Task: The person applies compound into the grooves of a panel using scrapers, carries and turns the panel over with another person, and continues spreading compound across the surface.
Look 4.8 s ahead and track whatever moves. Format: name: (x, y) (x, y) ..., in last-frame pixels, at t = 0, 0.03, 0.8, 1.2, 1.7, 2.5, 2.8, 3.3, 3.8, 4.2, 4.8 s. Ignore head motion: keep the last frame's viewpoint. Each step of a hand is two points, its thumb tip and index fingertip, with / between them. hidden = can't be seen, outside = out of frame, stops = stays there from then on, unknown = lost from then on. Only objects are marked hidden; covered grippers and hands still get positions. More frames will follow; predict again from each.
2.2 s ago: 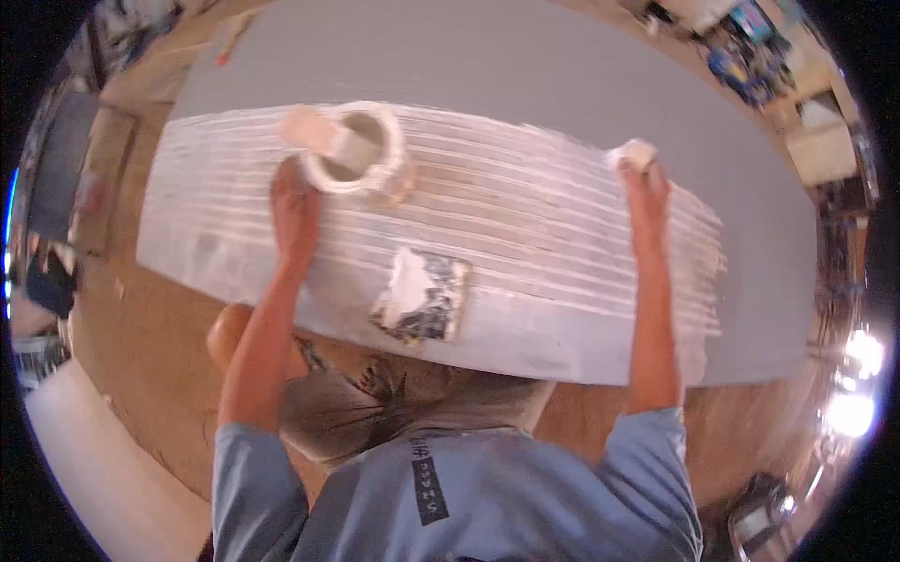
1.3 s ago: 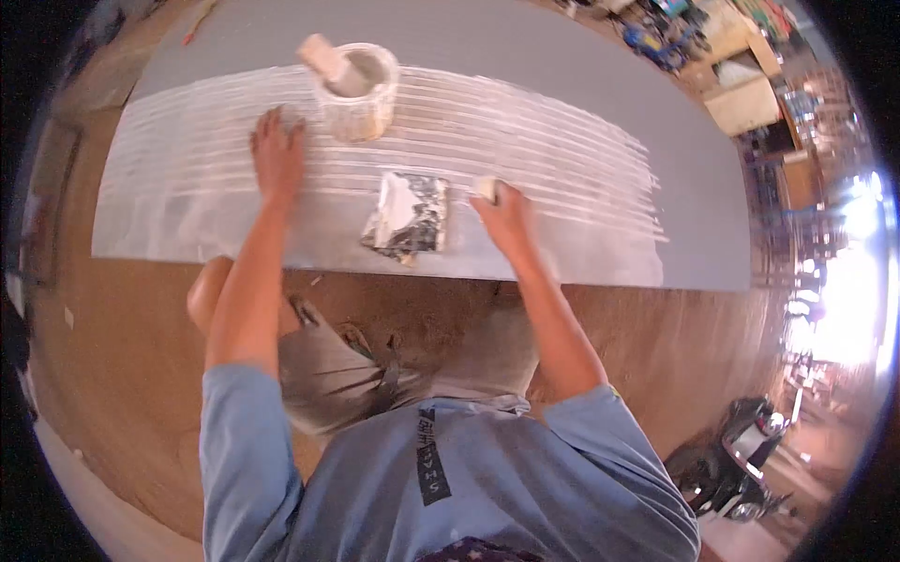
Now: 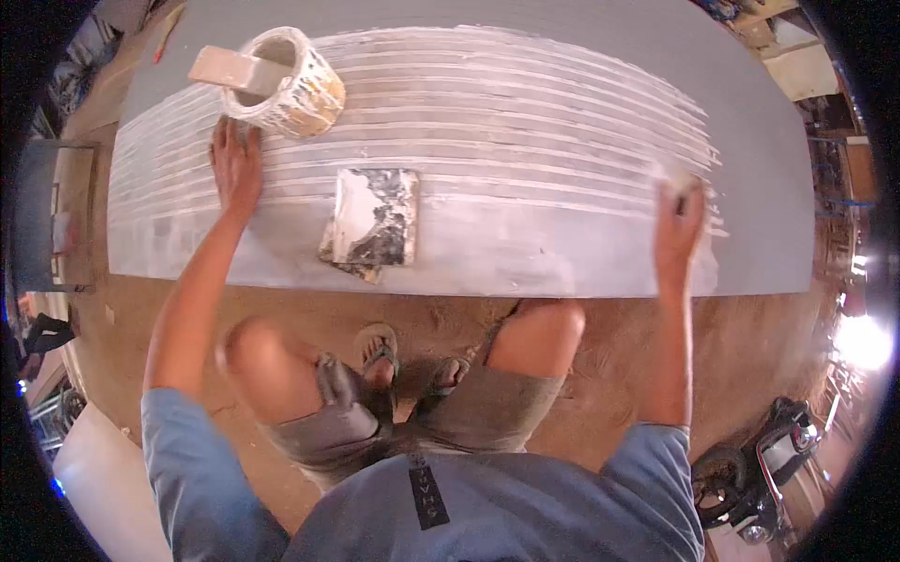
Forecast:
small compound-smeared applicator pad: (681, 183) (642, 169) (458, 127) (458, 127) (458, 127) hidden hidden hidden hidden hidden hidden
left hand: (253, 132)/(231, 118) (254, 132)/(231, 118) (246, 130)/(221, 117) (245, 162)/(229, 131) outside (91, 471)/(88, 461) (103, 487)/(108, 484) unknown
right hand: (663, 182)/(676, 166) (635, 173)/(647, 155) (372, 268)/(392, 201) (394, 231)/(419, 176) (464, 529)/(498, 464) (48, 320)/(54, 310) (47, 272)/(50, 269) unknown

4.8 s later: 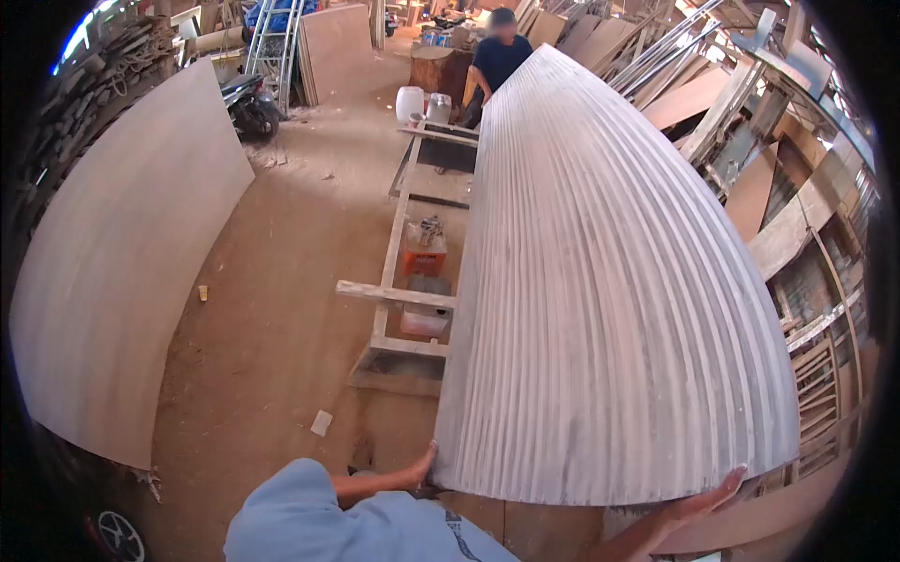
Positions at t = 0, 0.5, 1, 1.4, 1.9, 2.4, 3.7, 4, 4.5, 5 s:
large gray grooved panel, one side fully coated white: (598, 274) (605, 271) (579, 286) (529, 289) (391, 263) (396, 264) (435, 297) (427, 316) (420, 343) (417, 333)
left hand: (438, 440)/(447, 454) (469, 448)/(480, 463) (465, 444)/(471, 453) (500, 464)/(502, 414) outside/(356, 534) (209, 426)/(229, 407) (291, 458)/(308, 450) (293, 457)/(310, 456) (304, 470)/(313, 485) (177, 489)/(181, 492)
right hand: (713, 474)/(746, 466) (698, 493)/(707, 477) (629, 490)/(624, 487) (558, 438)/(545, 439) (476, 446)/(455, 459) (507, 456)/(497, 467) (542, 465)/(537, 475) (542, 466)/(540, 475) (487, 470)/(512, 463) (379, 450)/(405, 452)

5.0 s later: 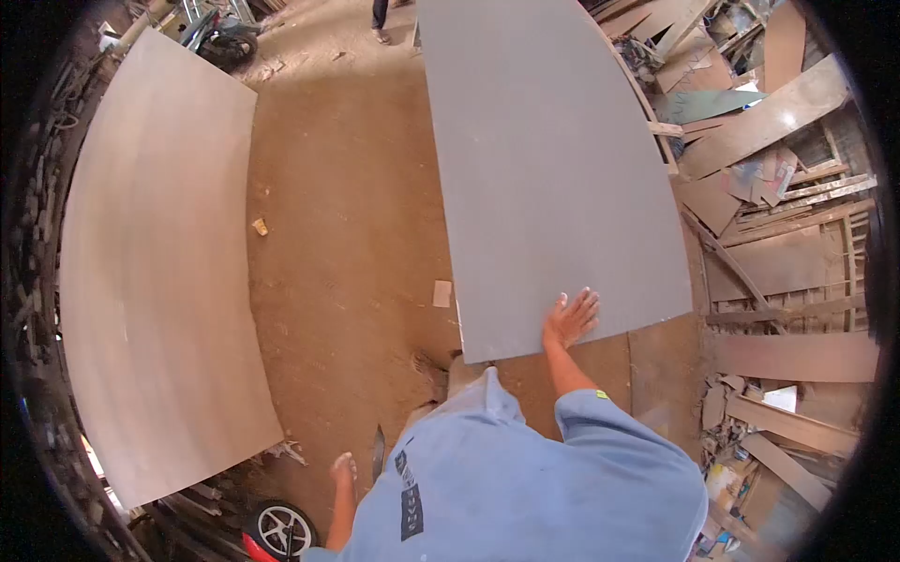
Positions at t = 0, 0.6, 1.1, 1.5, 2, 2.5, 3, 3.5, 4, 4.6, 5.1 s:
left hand: (350, 453)/(355, 454) (314, 351)/(324, 358) (287, 153)/(291, 161) (320, 140)/(322, 149) (389, 65)/(392, 74) (490, 22)/(493, 19) outside unknown
right hand: (563, 297)/(589, 290) (567, 296)/(591, 286) (541, 171)/(569, 189) (524, 147)/(555, 157) (511, 137)/(542, 150) (538, 99)/(562, 111) (551, 96)/(570, 106) (552, 105)/(571, 115) (551, 102)/(569, 113) (550, 95)/(569, 108) (466, 79)/(478, 84)

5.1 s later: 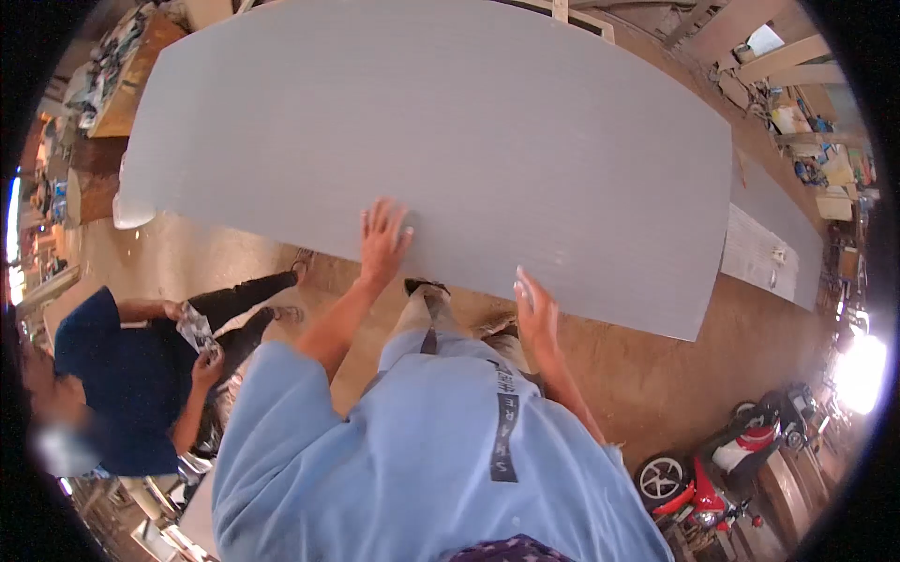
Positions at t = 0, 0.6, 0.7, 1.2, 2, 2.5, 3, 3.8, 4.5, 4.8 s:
left hand: (406, 228)/(396, 203) (530, 308)/(521, 271) (530, 296)/(522, 259) (581, 331)/(580, 307) (648, 394)/(649, 379) (710, 360)/(706, 351) (746, 325)/(741, 314) (800, 339)/(796, 336) (799, 319)/(796, 319) (807, 337)/(802, 338)
right hand: (520, 287)/(524, 269) (603, 382)/(601, 380) (592, 375)/(590, 376) (577, 396)/(570, 395) (634, 463)/(633, 458) (679, 410)/(672, 409) (741, 398)/(732, 400) (771, 378)/(766, 381) (807, 348)/(805, 351) (806, 348)/(803, 350)

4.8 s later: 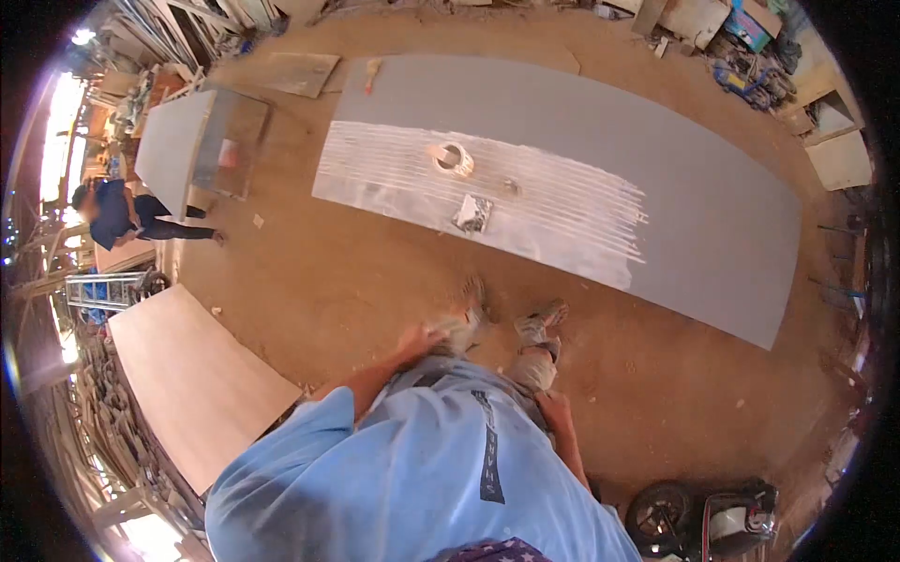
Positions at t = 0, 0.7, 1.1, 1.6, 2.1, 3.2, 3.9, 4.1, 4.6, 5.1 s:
large metal scraper blade: (474, 214) (474, 214) (474, 214) (473, 215) (533, 226) (541, 221) (521, 222) (509, 223) (508, 220) (515, 236)
small metal scraper blade: hidden hidden hidden (469, 233) (462, 224) (512, 238) (518, 239) (528, 244) stops
left hand: (446, 330)/(442, 331) (471, 295)/(464, 292) (473, 238)/(454, 226) (475, 238)/(453, 226) (462, 239)/(456, 223) (501, 242)/(505, 237) (508, 246)/(511, 241) (496, 241)/(497, 232) (490, 235)/(492, 227) (497, 242)/(502, 231)
right hand: (538, 393)/(540, 397) (552, 349)/(553, 357) (498, 232)/(503, 215) (481, 227)/(486, 202) (538, 232)/(542, 218) (547, 240)/(544, 232) (523, 246)/(527, 244) (536, 256)/(535, 258) (532, 248)/(528, 250) (534, 242)/(533, 246)

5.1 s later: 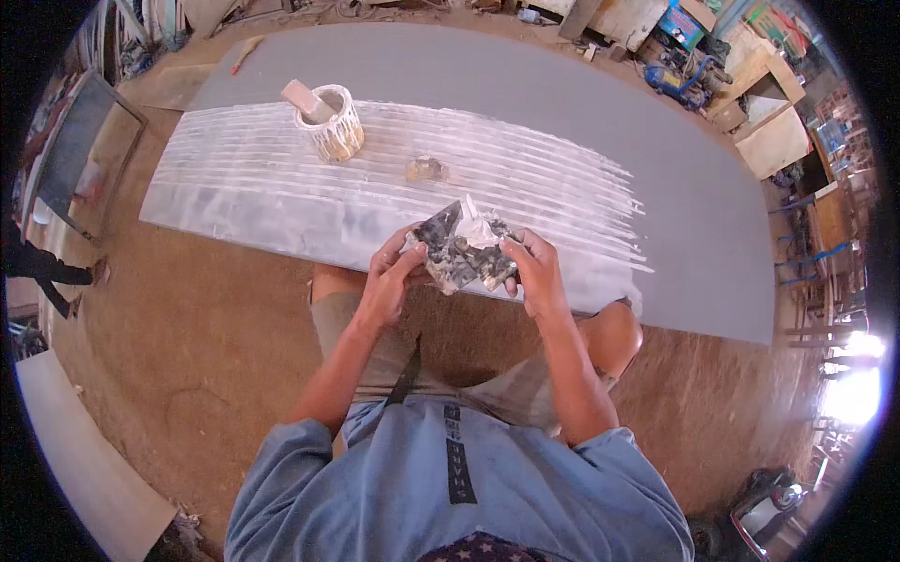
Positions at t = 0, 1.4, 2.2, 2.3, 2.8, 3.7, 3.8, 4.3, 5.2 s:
large metal scraper blade: (453, 242) (452, 276) (442, 269) (441, 269) (370, 223) (332, 247) (344, 255) (393, 255) (393, 255)
small metal scraper blade: (491, 256) (492, 236) (472, 249) (470, 246) (500, 219) (354, 116) (421, 173) (457, 248) (457, 248)
left hand: (423, 247)/(430, 227) (419, 288)/(428, 271) (411, 292)/(412, 265) (410, 293)/(411, 265) (333, 249)/(342, 229) (297, 263)/(305, 249) (312, 270)/(315, 255) (339, 228)/(309, 204) (351, 141)/(295, 119)
right hand: (505, 240)/(502, 252) (512, 259)/(501, 239) (518, 285)/(484, 253) (515, 278)/(483, 246) (518, 247)/(512, 223) (378, 137)/(375, 124) (439, 177)/(446, 175) (446, 201)/(441, 169) (570, 284)/(600, 268)

